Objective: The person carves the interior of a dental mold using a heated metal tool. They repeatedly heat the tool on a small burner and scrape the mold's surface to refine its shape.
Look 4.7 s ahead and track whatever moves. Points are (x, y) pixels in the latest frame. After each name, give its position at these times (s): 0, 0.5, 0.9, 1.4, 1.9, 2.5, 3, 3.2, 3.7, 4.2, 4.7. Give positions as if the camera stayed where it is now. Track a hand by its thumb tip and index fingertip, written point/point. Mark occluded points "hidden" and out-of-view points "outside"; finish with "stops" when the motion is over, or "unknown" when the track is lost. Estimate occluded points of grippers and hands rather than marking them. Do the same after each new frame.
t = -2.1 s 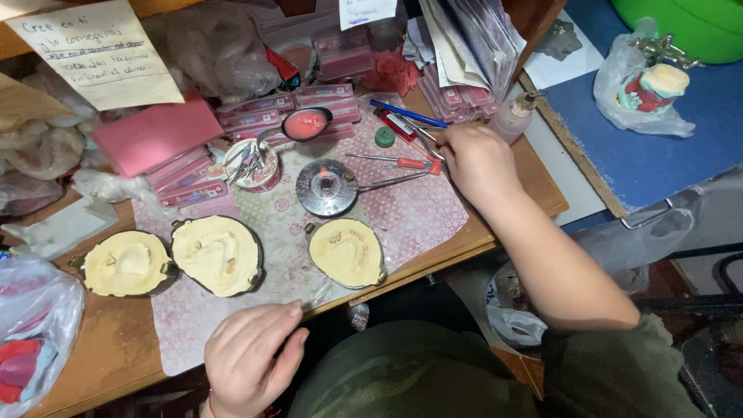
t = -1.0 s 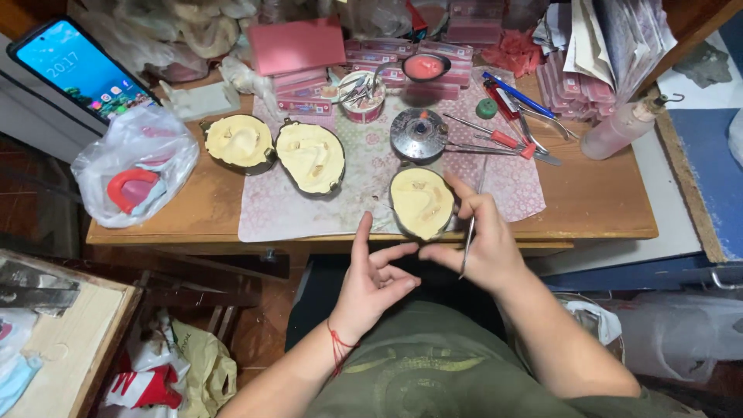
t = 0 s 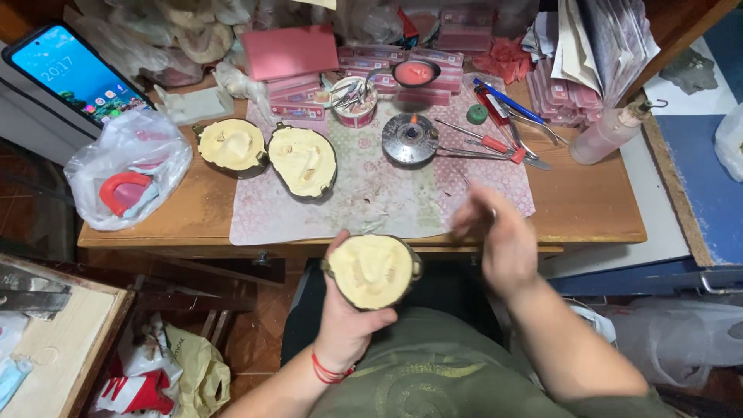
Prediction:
round metal flask with yellow plaster dental mold: (371, 272) (365, 210) (364, 184) (367, 177) stops
thin metal carving tool: (490, 211) (476, 148) (471, 150) (475, 149) stops
left hand: (394, 318)/(344, 236) (372, 254)/(343, 173) (366, 226)/(345, 147) (367, 214)/(351, 132) (371, 214)/(360, 135) (373, 215)/(358, 136) (371, 213)/(358, 137) stops
right hand: (504, 224)/(474, 189) (476, 134)/(457, 134) (469, 140)/(460, 136) (469, 139)/(462, 136) (472, 134)/(462, 129) (487, 134)/(464, 132) stops

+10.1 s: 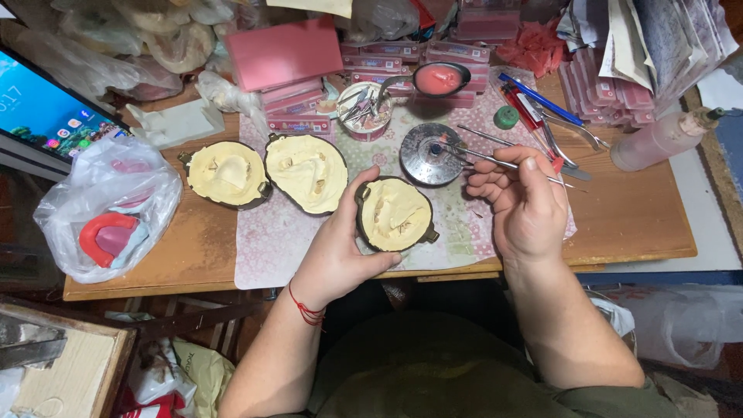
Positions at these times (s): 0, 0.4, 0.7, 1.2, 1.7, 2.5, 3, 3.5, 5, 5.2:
thin metal carving tool: (519, 170) (518, 168) (518, 168) (518, 167) (512, 167) (520, 169) (491, 258) (487, 262) (450, 242) (446, 247)
right hand: (529, 161)/(501, 154) (529, 161)/(501, 154) (530, 161)/(501, 153) (532, 161)/(503, 154) (531, 163)/(503, 156) (533, 163)/(504, 156) (507, 262)/(482, 257) (495, 263)/(473, 258) (421, 228)/(417, 243) (427, 249)/(415, 243)

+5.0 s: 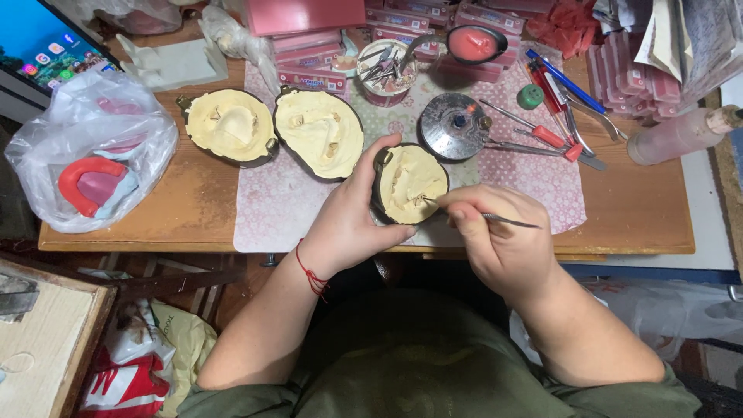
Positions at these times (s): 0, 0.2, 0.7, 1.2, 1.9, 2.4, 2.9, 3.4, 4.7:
thin metal carving tool: (479, 215) (476, 219) (485, 198) (499, 195) (501, 233) (528, 235) (542, 144) (540, 150) (541, 151)
right hand: (451, 197)/(442, 213) (458, 219)/(441, 213) (465, 191)/(450, 195) (467, 187)/(460, 202) (502, 232)/(466, 221) (533, 237)/(497, 233) (546, 130)/(521, 127) (559, 145)/(532, 136) (555, 144)/(530, 135)

